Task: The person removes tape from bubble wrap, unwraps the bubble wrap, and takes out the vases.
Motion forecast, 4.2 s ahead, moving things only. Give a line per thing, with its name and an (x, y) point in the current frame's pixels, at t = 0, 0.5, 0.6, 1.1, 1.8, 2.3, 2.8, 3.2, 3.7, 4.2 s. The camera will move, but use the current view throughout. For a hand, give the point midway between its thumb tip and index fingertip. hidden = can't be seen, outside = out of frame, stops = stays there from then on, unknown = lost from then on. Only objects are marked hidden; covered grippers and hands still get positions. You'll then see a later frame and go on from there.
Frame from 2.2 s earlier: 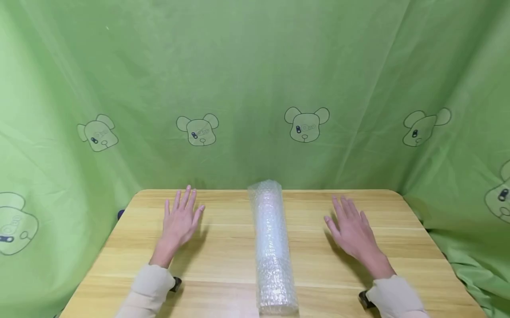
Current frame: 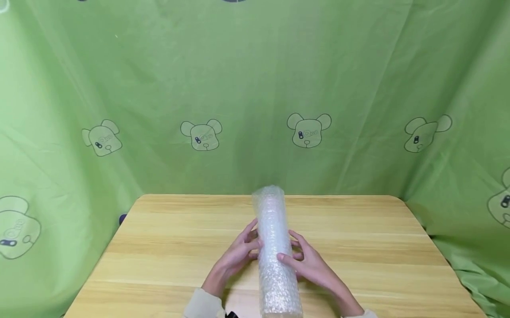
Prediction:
right hand: (296, 239) (292, 240) (293, 241) (297, 241) (296, 238) (292, 229) (276, 230) (275, 231) (276, 233) (282, 232)

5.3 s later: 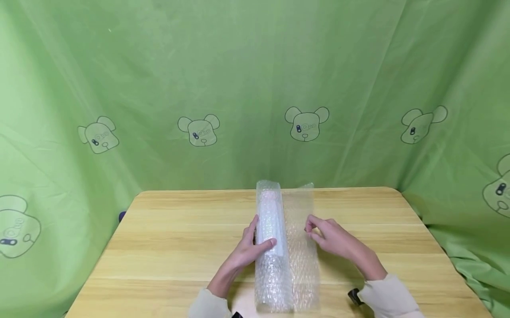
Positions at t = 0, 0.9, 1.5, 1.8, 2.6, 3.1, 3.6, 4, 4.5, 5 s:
clear bubble wrap sheet: (282, 246) (283, 247) (281, 248) (280, 247) (283, 248) (290, 248) (292, 247) (293, 248) (291, 248) (285, 249)
left hand: (277, 225) (276, 225) (277, 224) (281, 227) (272, 230) (268, 231) (269, 228) (287, 236) (274, 232) (250, 234)
right hand: (320, 233) (311, 225) (300, 244) (299, 247) (311, 246) (320, 245) unknown

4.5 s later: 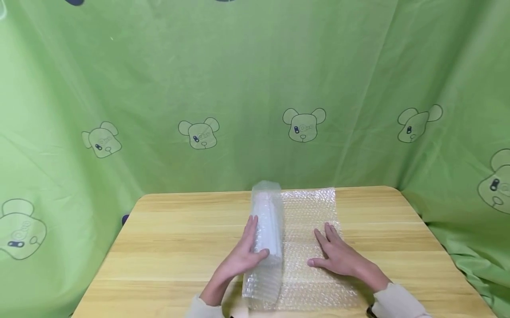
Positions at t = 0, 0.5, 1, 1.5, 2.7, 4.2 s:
clear bubble wrap sheet: (291, 247) (285, 248) (280, 248) (273, 247) (272, 246) (275, 253)
left hand: (274, 231) (250, 234) (225, 240) (223, 225) (246, 239) (282, 222)

